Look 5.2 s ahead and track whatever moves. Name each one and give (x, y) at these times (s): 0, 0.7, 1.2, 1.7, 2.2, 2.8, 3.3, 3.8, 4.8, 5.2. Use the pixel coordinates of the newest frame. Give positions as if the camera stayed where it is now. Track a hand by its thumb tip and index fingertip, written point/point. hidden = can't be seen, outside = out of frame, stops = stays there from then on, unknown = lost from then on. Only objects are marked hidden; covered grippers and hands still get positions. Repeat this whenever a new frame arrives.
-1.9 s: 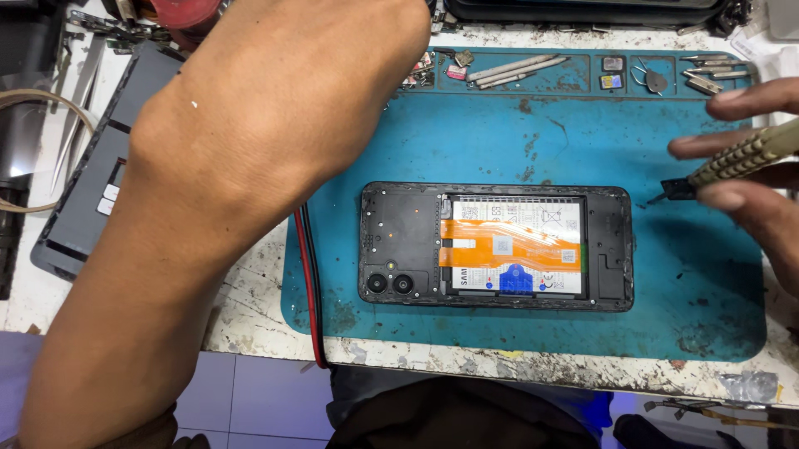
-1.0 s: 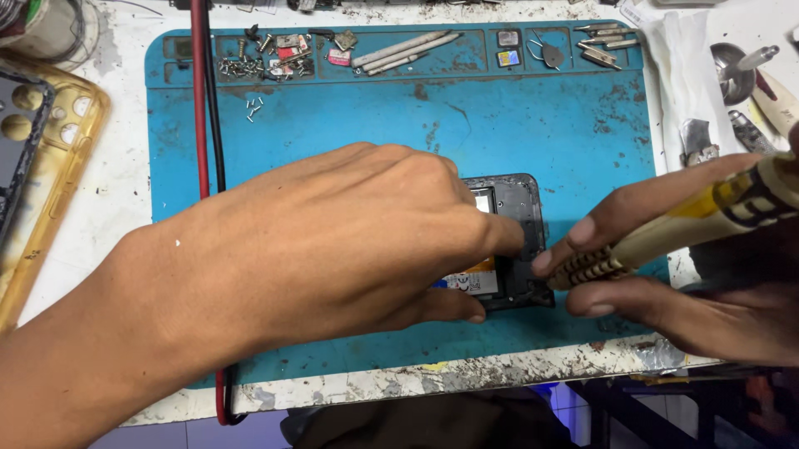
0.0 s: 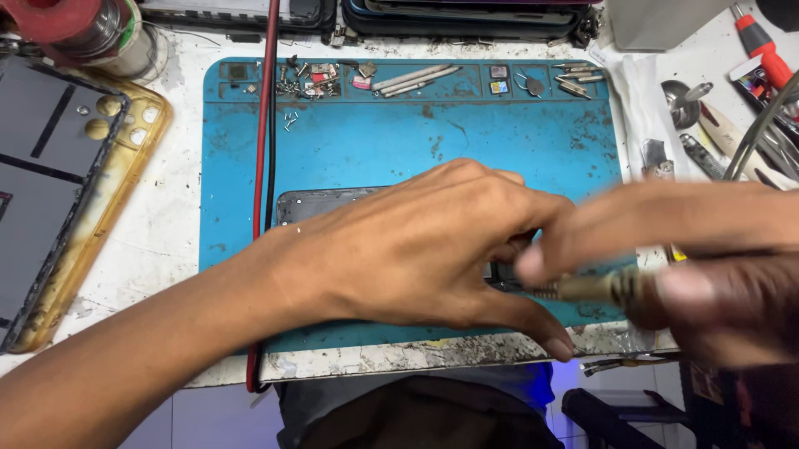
beige precision screwdriver: (599, 289) (638, 285) (627, 290) (664, 282) (598, 266) (706, 223) (709, 132) (614, 102) (592, 111) (663, 76)
left hand: (560, 361)/(539, 275) (578, 343)/(566, 279) (475, 326)/(501, 250) (471, 323)/(482, 259) (472, 322)/(486, 255) (487, 301)/(487, 282) (462, 296)/(462, 278) (371, 130)/(347, 111) (335, 329)/(333, 199) (328, 316)/(311, 161)
right hand: (679, 309)/(622, 306) (674, 274)/(630, 255) (661, 279)/(612, 255) (643, 286)/(586, 250) (657, 246)/(570, 266) (637, 202)/(608, 190) (690, 140)/(660, 131) (606, 128)/(625, 81) (581, 147)/(623, 62) (624, 112)/(655, 79)

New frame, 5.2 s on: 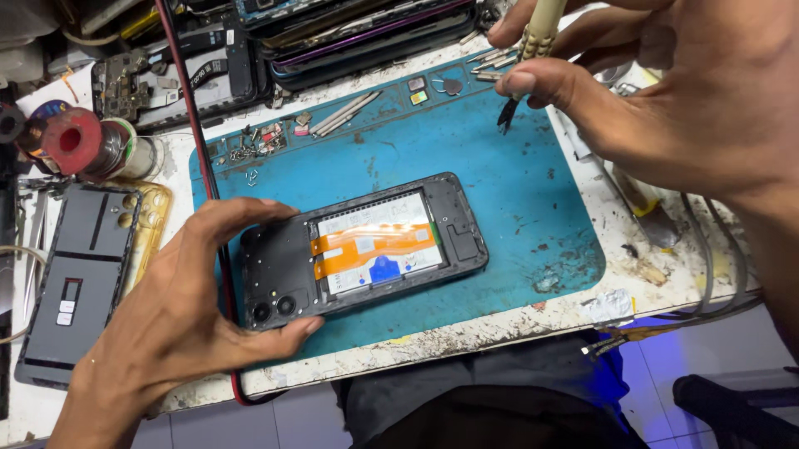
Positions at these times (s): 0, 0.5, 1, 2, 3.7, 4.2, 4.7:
beige precision screwdriver: (541, 31) (574, 47) (495, 197) (481, 287) hidden hidden hidden
opened black smartphone with orange flex cable: (363, 251) (421, 205) (411, 211) (396, 226) hidden hidden (412, 208)
left hand: (317, 327)/(265, 198) (394, 285)/(336, 177) (375, 316)/(354, 199) (341, 330)/(338, 239) unknown
right hand: (521, 75)/(532, 37) (524, 106)/(519, 83) (489, 248)/(469, 210) (469, 291)/(429, 272) unknown

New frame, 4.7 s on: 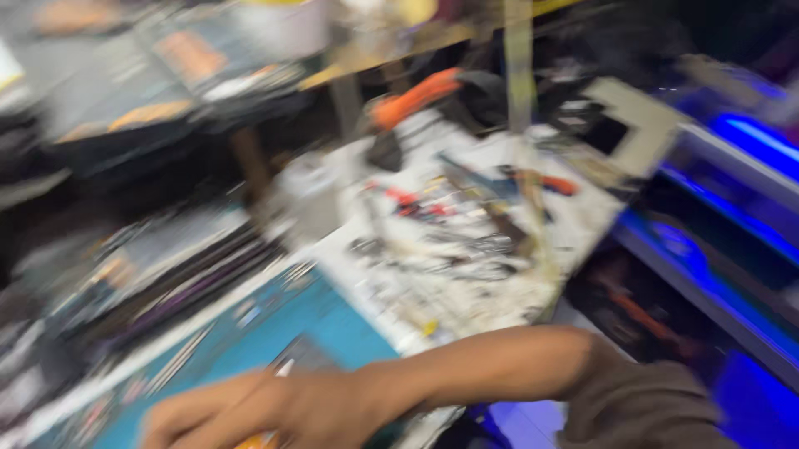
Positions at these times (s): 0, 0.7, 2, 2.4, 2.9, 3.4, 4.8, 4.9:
beige precision screwdriver: hidden hidden (234, 316) (216, 358) (207, 384) (131, 411) (158, 423) (170, 418)
opened black smartphone with orange flex cable: (281, 405) (264, 428) (261, 438) stops
left hand: outside/(279, 425) outside outside outside outside outside/(176, 403) outside/(186, 403) (190, 445)/(195, 405)
right hand: (274, 438)/outside (283, 416)/(242, 440) (254, 345)/(206, 276) (242, 382)/(183, 308) (229, 395)/(178, 339) (138, 435)/(120, 362) (192, 413)/(159, 400) (192, 383)/(168, 388)

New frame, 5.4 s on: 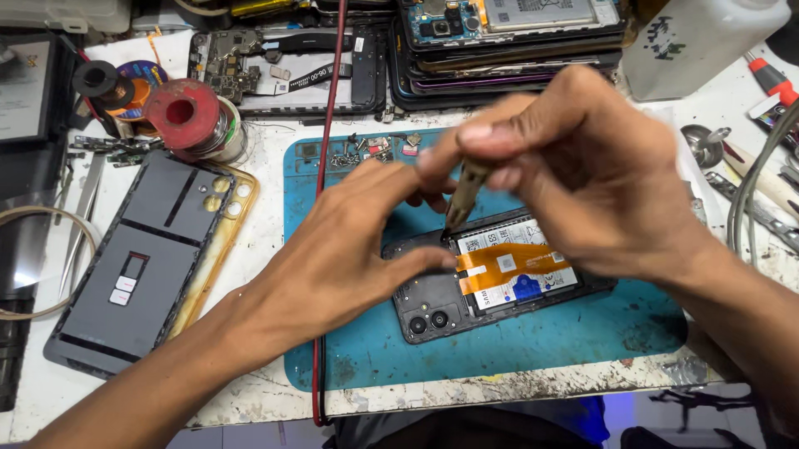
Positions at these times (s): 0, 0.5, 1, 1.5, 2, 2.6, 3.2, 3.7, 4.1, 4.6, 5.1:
beige precision screwdriver: (466, 190) (481, 196) (480, 197) (476, 196) (466, 195) (521, 98) (497, 178) (489, 196) (515, 252) (492, 257) (493, 252)
left hand: (452, 262)/(445, 190) (447, 272)/(446, 196) (446, 269)/(448, 197) (442, 249)/(449, 199) (441, 249)/(442, 199) (440, 238)/(448, 189) (333, 210)/(368, 146) (341, 209)/(367, 153) (457, 300)/(488, 238) (455, 292)/(481, 245) (475, 298)/(478, 253)
right hand: (505, 156)/(499, 150) (519, 145)/(516, 132) (500, 186)/(505, 144) (498, 187)/(501, 141) (477, 215)/(474, 136) (504, 118)/outside (498, 214)/(525, 87) (493, 237)/(518, 116) (546, 263)/(546, 210) (529, 262)/(533, 237) (541, 217)/(528, 212)

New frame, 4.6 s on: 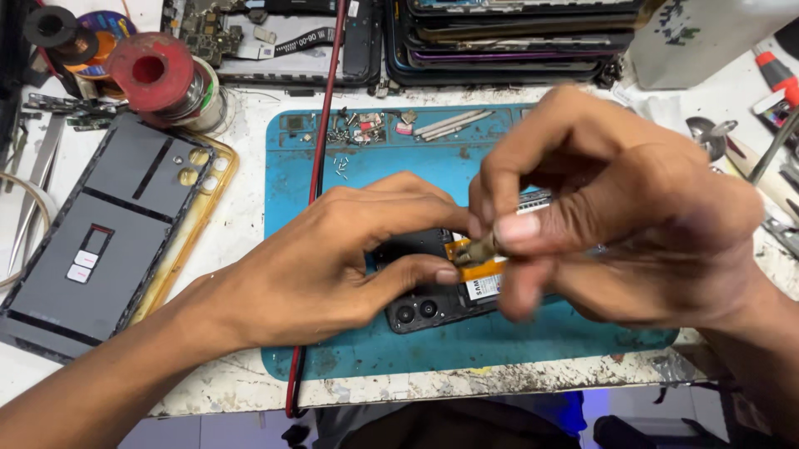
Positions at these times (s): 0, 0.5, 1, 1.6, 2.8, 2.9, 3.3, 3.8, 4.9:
beige precision screwdriver: (484, 247) (487, 242) (485, 248) (503, 232) (582, 82) (541, 86) (549, 80) (560, 78) (445, 234)
left hand: (443, 282)/(473, 233) (464, 289)/(469, 242) (446, 300)/(457, 197) (438, 300)/(449, 210) (443, 277)/(457, 225) (443, 275)/(450, 237) (414, 245)/(415, 220) (424, 248)/(417, 231) (367, 207)/(393, 179)
right hand: (523, 253)/(530, 226) (538, 207)/(527, 199) (540, 219)/(516, 211) (510, 256)/(487, 226) (533, 107)/(561, 68) (524, 126)/(538, 87) (525, 113)/outside (522, 132)/(536, 87) (460, 252)/(429, 200)

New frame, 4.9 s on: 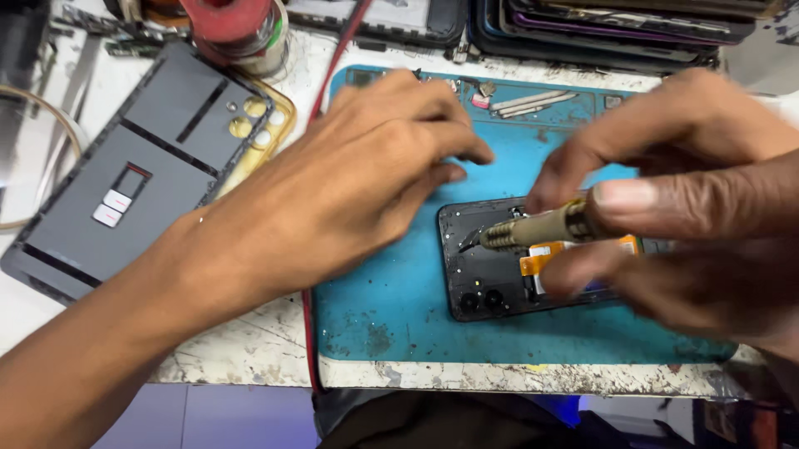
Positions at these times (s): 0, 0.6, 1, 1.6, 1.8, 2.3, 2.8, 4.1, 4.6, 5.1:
beige precision screwdriver: (543, 227) (529, 203) (520, 231) (505, 228) (516, 211) (521, 217) (519, 224) (575, 117) (558, 128) (519, 190)
left hand: (441, 186)/(477, 159) (485, 268)/(498, 220) (502, 311)/(511, 189) (508, 314)/(498, 132) (466, 359)/(497, 160) (450, 339)/(496, 194) (456, 346)/(495, 157) (422, 190)/(427, 154) (416, 183)/(419, 141) (470, 255)/(489, 197)
right hand: (547, 247)/(542, 188) (550, 222)/(533, 169) (561, 214)/(541, 176) (557, 196)/(550, 164) (549, 208)/(543, 166) (556, 194)/(534, 173) (522, 236)/(547, 162) (531, 139)/(551, 82) (515, 164)/(512, 127) (544, 180)/(522, 127)

